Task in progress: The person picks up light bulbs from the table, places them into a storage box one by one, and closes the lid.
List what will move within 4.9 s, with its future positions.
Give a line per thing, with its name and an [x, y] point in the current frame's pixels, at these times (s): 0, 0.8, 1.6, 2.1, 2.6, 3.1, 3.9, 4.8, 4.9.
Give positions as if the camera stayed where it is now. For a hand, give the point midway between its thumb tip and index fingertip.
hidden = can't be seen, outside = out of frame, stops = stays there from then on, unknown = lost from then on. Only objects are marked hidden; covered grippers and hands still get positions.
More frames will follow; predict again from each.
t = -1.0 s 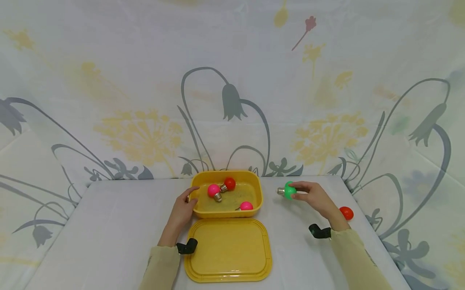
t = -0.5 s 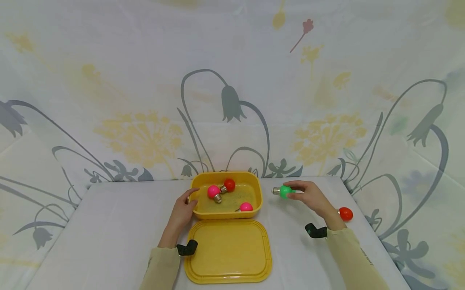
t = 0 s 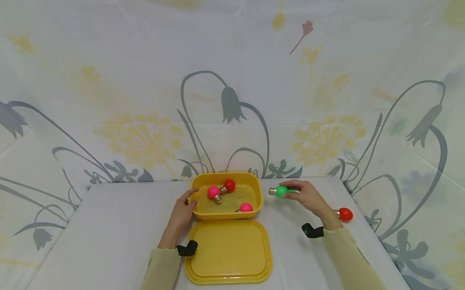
green light bulb: [280, 192] [272, 192] [262, 189] [256, 189] [253, 189] [246, 188] [237, 187] [231, 190] [231, 190]
right hand: [282, 190] [275, 190] [265, 186] [259, 187] [255, 187] [249, 185] [240, 185] [232, 187] [232, 188]

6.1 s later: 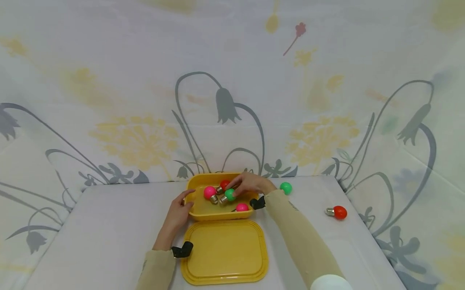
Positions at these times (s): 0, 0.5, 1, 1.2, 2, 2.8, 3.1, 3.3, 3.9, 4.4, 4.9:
right hand: [231, 192] [231, 194] [232, 196] [232, 196] [231, 195] [230, 191] [230, 189] [231, 187] [236, 184] [242, 182] [251, 181]

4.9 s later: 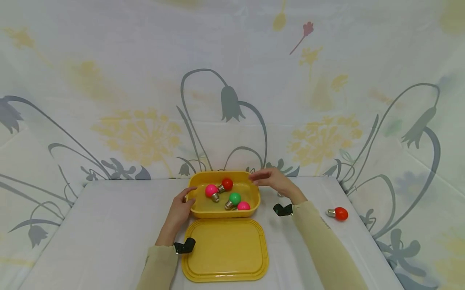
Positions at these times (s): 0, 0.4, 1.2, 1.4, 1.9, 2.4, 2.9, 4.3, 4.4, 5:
right hand: [253, 180] [264, 178] [288, 178] [289, 180] [289, 184] [287, 186] stops

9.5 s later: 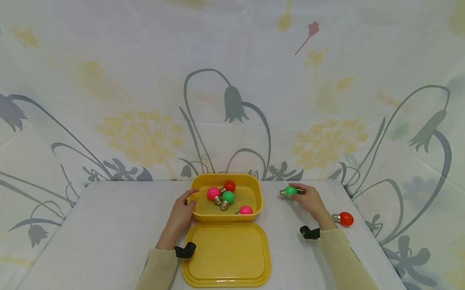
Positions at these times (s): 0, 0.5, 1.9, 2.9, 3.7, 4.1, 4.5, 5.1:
green light bulb: [289, 192] [288, 191] [281, 188] [274, 186] [267, 185] [263, 186] [259, 186] [252, 185]
right hand: [291, 190] [290, 189] [282, 186] [276, 184] [269, 183] [264, 184] [259, 184] [253, 184]

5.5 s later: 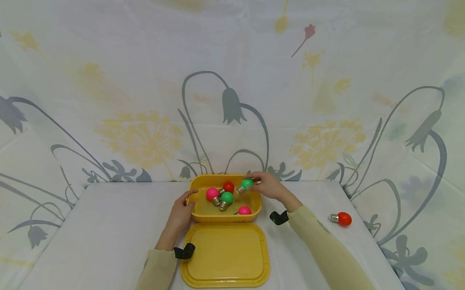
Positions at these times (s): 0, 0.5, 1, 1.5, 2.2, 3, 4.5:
green light bulb: [246, 185] [241, 185] [237, 189] [236, 190] [232, 193] [230, 193] [239, 199]
right hand: [248, 183] [243, 184] [238, 188] [237, 189] [232, 192] stops

